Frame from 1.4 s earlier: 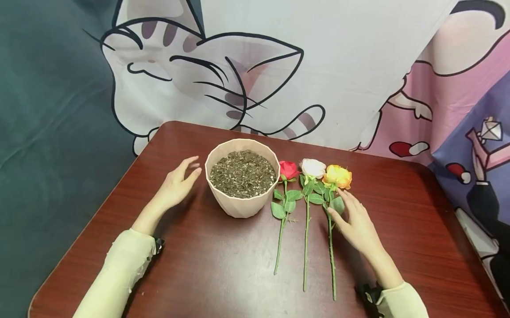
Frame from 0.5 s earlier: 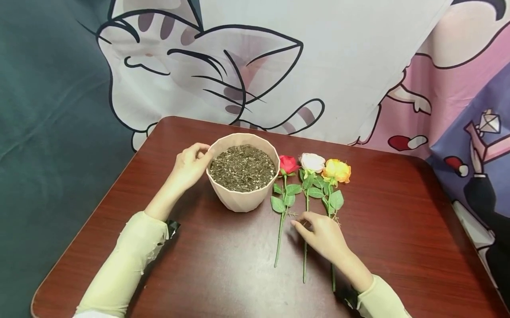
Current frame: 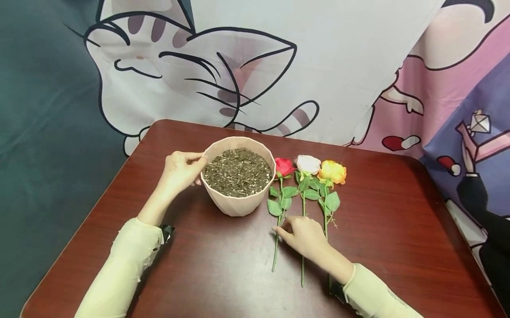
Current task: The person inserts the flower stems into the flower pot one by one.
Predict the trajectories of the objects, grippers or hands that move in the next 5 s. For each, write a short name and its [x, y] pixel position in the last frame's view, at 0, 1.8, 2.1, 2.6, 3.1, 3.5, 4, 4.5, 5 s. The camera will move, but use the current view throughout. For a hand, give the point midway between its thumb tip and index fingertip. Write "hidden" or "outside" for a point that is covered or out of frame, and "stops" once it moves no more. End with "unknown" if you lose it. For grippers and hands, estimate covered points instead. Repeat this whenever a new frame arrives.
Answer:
red rose: [281, 196] [311, 161] [325, 144] [342, 106] [311, 80] [287, 92] [273, 101] [257, 113] [254, 118]
right hand: [280, 233] [304, 204] [312, 187] [314, 150] [285, 121] [268, 129] [261, 138] [254, 144] [249, 148]

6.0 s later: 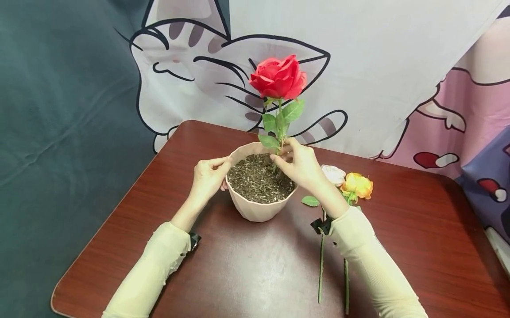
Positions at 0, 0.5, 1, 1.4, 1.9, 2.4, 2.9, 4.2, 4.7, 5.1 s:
white rose: [324, 210] [324, 210] [324, 210] [324, 210] [324, 210] [324, 210] [328, 205] [374, 175] [405, 144] [428, 115]
right hand: [276, 151] [301, 144] [333, 157] [341, 182] [332, 212] [325, 230] [325, 231] [351, 198] [368, 171] [380, 144]

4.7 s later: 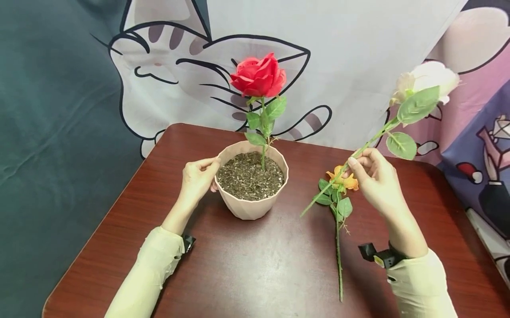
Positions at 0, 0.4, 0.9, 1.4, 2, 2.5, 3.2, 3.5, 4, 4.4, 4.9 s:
white rose: [382, 133] [401, 104] [377, 90] [338, 106] [306, 111] [295, 112] [310, 116] [313, 121] stops
right hand: [351, 162] [360, 134] [333, 122] [303, 139] [282, 147] [273, 149] [280, 150] [279, 148] [307, 158] [342, 170] [343, 193]

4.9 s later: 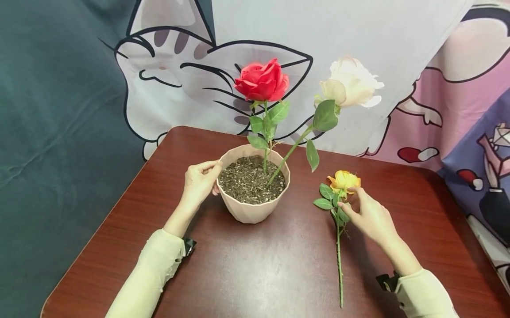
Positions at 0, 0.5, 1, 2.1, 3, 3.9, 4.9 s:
yellow rose: [337, 211] [337, 211] [337, 210] [348, 199] [464, 216] [323, 121] [276, 118]
right hand: [343, 198] [338, 221] [337, 226] [344, 215] [433, 207] [295, 139] [260, 142]

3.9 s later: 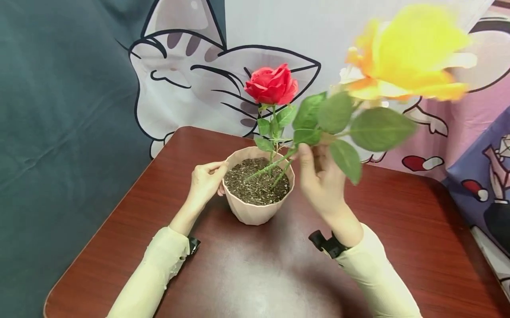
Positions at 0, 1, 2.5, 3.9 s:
yellow rose: [335, 124] [289, 121] [245, 114] [241, 111]
right hand: [303, 142] [268, 144] [239, 139] [236, 139]

